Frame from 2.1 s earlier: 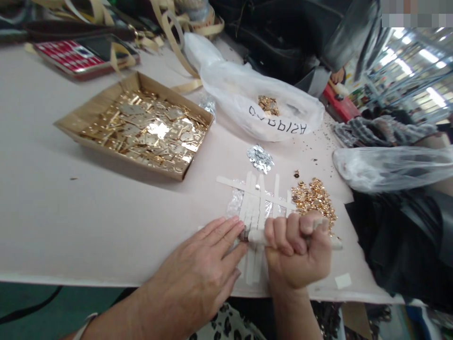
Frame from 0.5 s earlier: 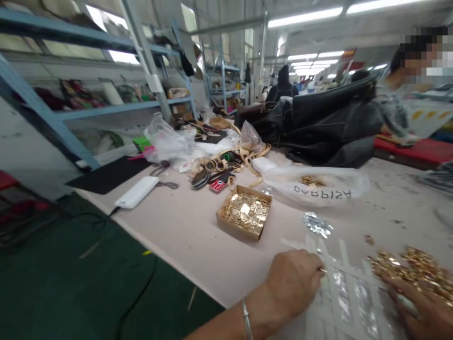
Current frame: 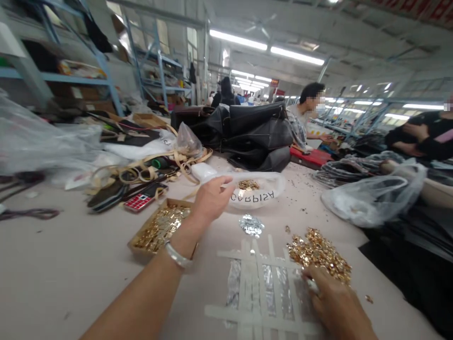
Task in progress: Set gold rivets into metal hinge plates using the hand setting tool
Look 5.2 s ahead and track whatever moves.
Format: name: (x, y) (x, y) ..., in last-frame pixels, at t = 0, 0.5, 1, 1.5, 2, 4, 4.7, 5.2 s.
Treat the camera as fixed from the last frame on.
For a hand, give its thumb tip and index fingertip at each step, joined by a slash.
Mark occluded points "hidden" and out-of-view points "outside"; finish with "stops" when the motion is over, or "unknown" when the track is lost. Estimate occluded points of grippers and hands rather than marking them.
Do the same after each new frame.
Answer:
white-wrapped hand setting tool: (315, 287) (290, 288) (308, 309) stops
gold hinge plate: hidden hidden hidden (228, 250) (203, 232) (252, 273) (249, 278) (250, 281)
small gold rivet: hidden hidden (252, 283) (252, 280) (247, 276) (255, 274) hidden hidden
left hand: (231, 188)/(230, 183) (173, 235)/(172, 237) (186, 228)/(185, 233) (229, 252)/(226, 252) (205, 235)/(200, 229) unknown
right hand: (316, 287)/(303, 280) (278, 282)/(273, 281) (260, 286)/(252, 288) (256, 281)/(253, 283) (252, 281)/(250, 280) (257, 286)/(252, 288) (264, 257)/(256, 252) (259, 252)/(251, 253)

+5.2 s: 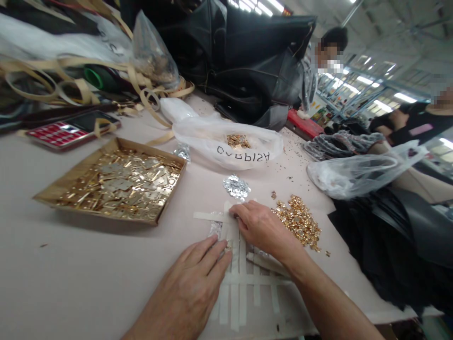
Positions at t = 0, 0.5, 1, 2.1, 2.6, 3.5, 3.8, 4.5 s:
white-wrapped hand setting tool: (270, 264) (270, 264) hidden (283, 251) (264, 235) (271, 243) (272, 239) (264, 256)
gold hinge plate: (228, 246) (229, 247) (227, 246) (229, 247) (228, 246) (227, 248) (231, 250) (225, 254)
small silver backing piece: (231, 212) (233, 207) (230, 238) hidden hidden hidden hidden hidden
left hand: (210, 274)/(232, 256) (213, 273)/(234, 256) (218, 274)/(235, 254) (217, 275)/(233, 254) (217, 277)/(234, 255) (218, 277)/(234, 259) (215, 279)/(234, 260) (220, 276)/(236, 257)
right hand: (241, 217)/(232, 218) (242, 214)/(232, 212) (237, 246)/(226, 242) (277, 262)/(275, 253) (280, 215)/(283, 235) (265, 222)/(268, 248) (274, 217)/(277, 242) (231, 239)/(243, 262)

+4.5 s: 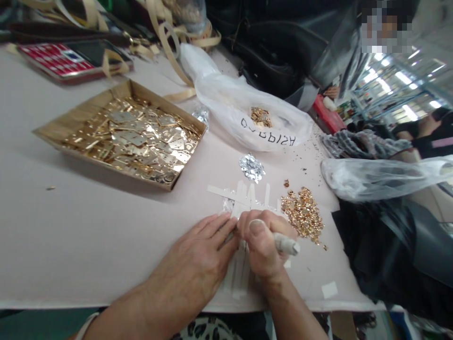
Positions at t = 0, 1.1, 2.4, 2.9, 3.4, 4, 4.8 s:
white-wrapped hand setting tool: (273, 240) (322, 270) (270, 232) (270, 234) (260, 252) (281, 228) (348, 134)
gold hinge plate: (236, 231) (243, 237) (239, 239) (235, 237) (235, 239) (236, 241) (317, 138)
left hand: (229, 251)/(246, 236) (238, 233)/(234, 236) (225, 266)/(238, 249) (228, 264)/(239, 249) (226, 267)/(237, 257) (215, 252)/(219, 262) (160, 185)/(167, 177)
right hand: (256, 219)/(261, 244) (318, 241)/(311, 269) (290, 209)/(286, 228) (288, 212)/(287, 231) (239, 229)/(248, 254) (251, 223)/(257, 233) (310, 144)/(318, 122)

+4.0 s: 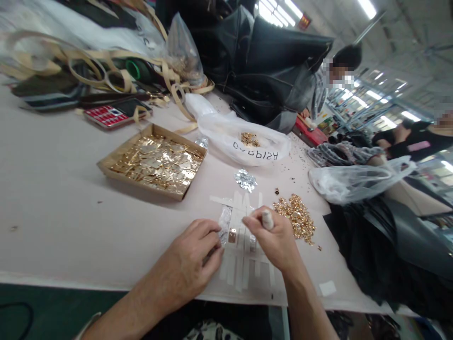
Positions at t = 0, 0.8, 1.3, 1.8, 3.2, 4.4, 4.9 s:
white-wrapped hand setting tool: (266, 222) (309, 146) (269, 240) (276, 252) stops
gold hinge plate: (233, 236) (283, 154) hidden hidden hidden hidden hidden
small gold rivet: hidden hidden hidden (274, 209) (220, 251) (221, 243) (233, 242)
left hand: (217, 246)/(220, 254) (178, 193)/(180, 188) unknown
right hand: (243, 221)/(249, 229) (281, 158)/(285, 142) (251, 237)/(252, 227) (279, 212)/(275, 213) (227, 257)/(221, 262) (228, 250)/(222, 255) (237, 244)/(233, 250)

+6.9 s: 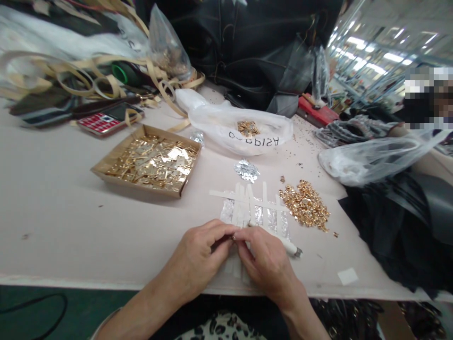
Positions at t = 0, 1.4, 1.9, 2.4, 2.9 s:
gold hinge plate: (233, 237) (239, 227) stops
small silver backing piece: hidden hidden (247, 175) (239, 214) (235, 223)
right hand: (243, 241)/(234, 240) (255, 181)/(251, 177) (256, 182)/(248, 180) (248, 216)/(241, 214) (245, 224)/(236, 224)

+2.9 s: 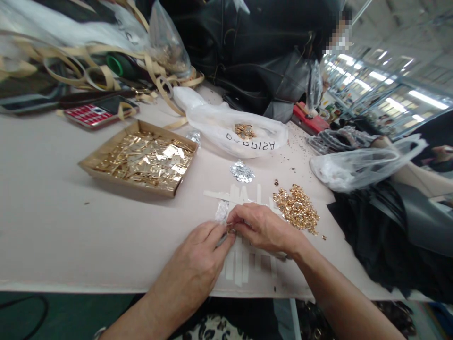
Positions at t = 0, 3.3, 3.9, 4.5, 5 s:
white-wrapped hand setting tool: (277, 253) (287, 248) (261, 227) (248, 213) (262, 225)
right hand: (239, 226)/(230, 226) (314, 223)/(298, 235) (289, 201)/(282, 210) (281, 193)/(272, 207) (288, 199)/(278, 215)

